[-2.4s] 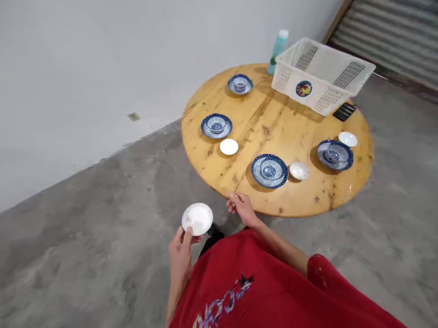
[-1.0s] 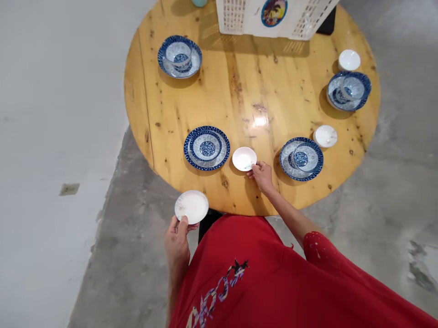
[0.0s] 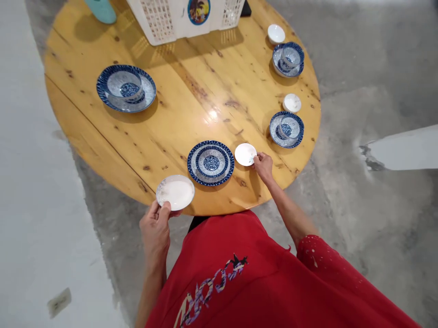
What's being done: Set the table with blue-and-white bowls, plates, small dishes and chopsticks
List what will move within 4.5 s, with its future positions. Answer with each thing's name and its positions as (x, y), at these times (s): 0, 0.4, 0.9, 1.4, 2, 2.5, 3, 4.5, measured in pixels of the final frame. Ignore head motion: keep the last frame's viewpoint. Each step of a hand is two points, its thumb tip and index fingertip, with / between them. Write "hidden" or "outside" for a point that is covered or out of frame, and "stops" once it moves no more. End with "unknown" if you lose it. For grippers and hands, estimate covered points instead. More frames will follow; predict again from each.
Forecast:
small white dish: (175, 192) (167, 192) (180, 185) (187, 182) (164, 164) (140, 140) (144, 130) (151, 128)
left hand: (169, 203)/(172, 200) (159, 202)/(162, 196) (173, 194)/(174, 190) (181, 191)/(181, 188) (159, 172)/(163, 172) (128, 141)/(136, 145) (134, 132)/(137, 136) (143, 133)/(144, 127)
right hand: (255, 158)/(251, 156) (256, 158)/(253, 155) (256, 158)/(252, 155) (260, 158)/(257, 156) (176, 157)/(175, 154) (155, 142)/(156, 142) (157, 135)/(159, 134) (163, 130)/(169, 129)

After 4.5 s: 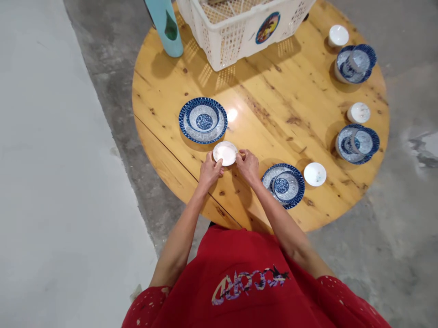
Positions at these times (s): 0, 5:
left hand: (222, 159)/(217, 152) outside

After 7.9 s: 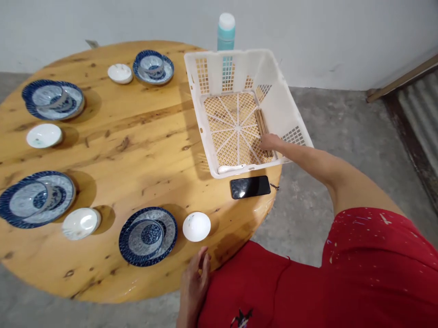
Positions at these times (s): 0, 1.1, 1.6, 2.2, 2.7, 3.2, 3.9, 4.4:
bundle of wooden chopsticks: hidden (255, 134) (255, 122) (148, 267) (164, 311) (154, 277) (120, 295) (123, 296)
left hand: (208, 257)/(207, 249) (205, 249)/(204, 243) (201, 250)/(198, 243) (146, 305)/(148, 275) (183, 320)/(170, 327) (175, 288)/(174, 290) (109, 322)/(131, 300) (110, 320)/(131, 297)

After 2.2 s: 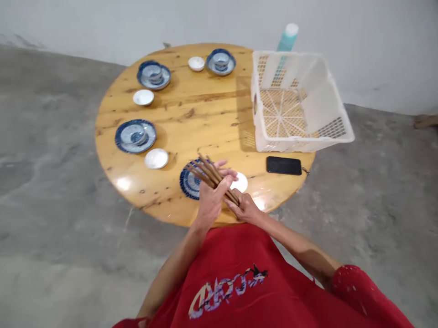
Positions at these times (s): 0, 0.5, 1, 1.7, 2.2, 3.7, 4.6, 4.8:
bundle of wooden chopsticks: (216, 179) (219, 214) (210, 196) (187, 198) (189, 200) (190, 198) (192, 201) (193, 202)
left hand: (231, 179)/(229, 169) (236, 216)/(224, 221) (228, 202)/(225, 206) (192, 199)/(198, 200) (192, 199)/(198, 199) (197, 198)/(200, 200) (199, 201)/(202, 203) (199, 201)/(202, 203)

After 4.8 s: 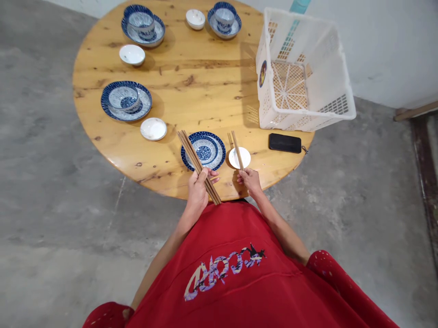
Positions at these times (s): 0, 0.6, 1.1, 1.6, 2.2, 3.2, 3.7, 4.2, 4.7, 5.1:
right hand: (239, 170)/(239, 174) (244, 171)/(243, 176) (243, 171)/(243, 176) (243, 172)/(243, 176) (239, 159)/(243, 158) (238, 157)/(240, 160) stops

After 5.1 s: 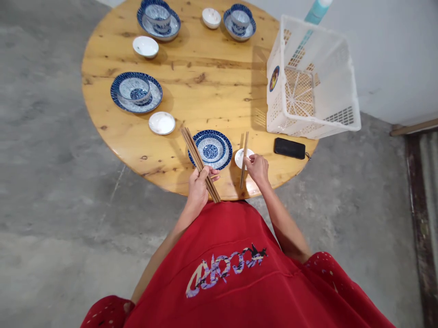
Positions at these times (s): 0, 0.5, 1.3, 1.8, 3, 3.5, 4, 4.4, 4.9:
bundle of wooden chopsticks: (201, 165) (194, 165) (168, 188) (159, 190) outside (10, 117) (18, 80) (9, 54) (18, 49)
pair of wooden chopsticks: hidden hidden hidden hidden (66, 161) (155, 127) (158, 123) stops
left hand: (210, 166)/(211, 169) (204, 169)/(207, 171) (170, 184)/(180, 182) (159, 185)/(167, 184) outside/(18, 175) (20, 116)/(36, 124) (26, 80)/(38, 91) (16, 55)/(32, 70) (22, 49)/(39, 64)
right hand: (245, 158)/(245, 162) (205, 189)/(208, 192) (180, 204)/(189, 207) (176, 202)/(179, 204) (57, 182)/(75, 188) (144, 140)/(148, 146) (144, 133)/(149, 140) stops

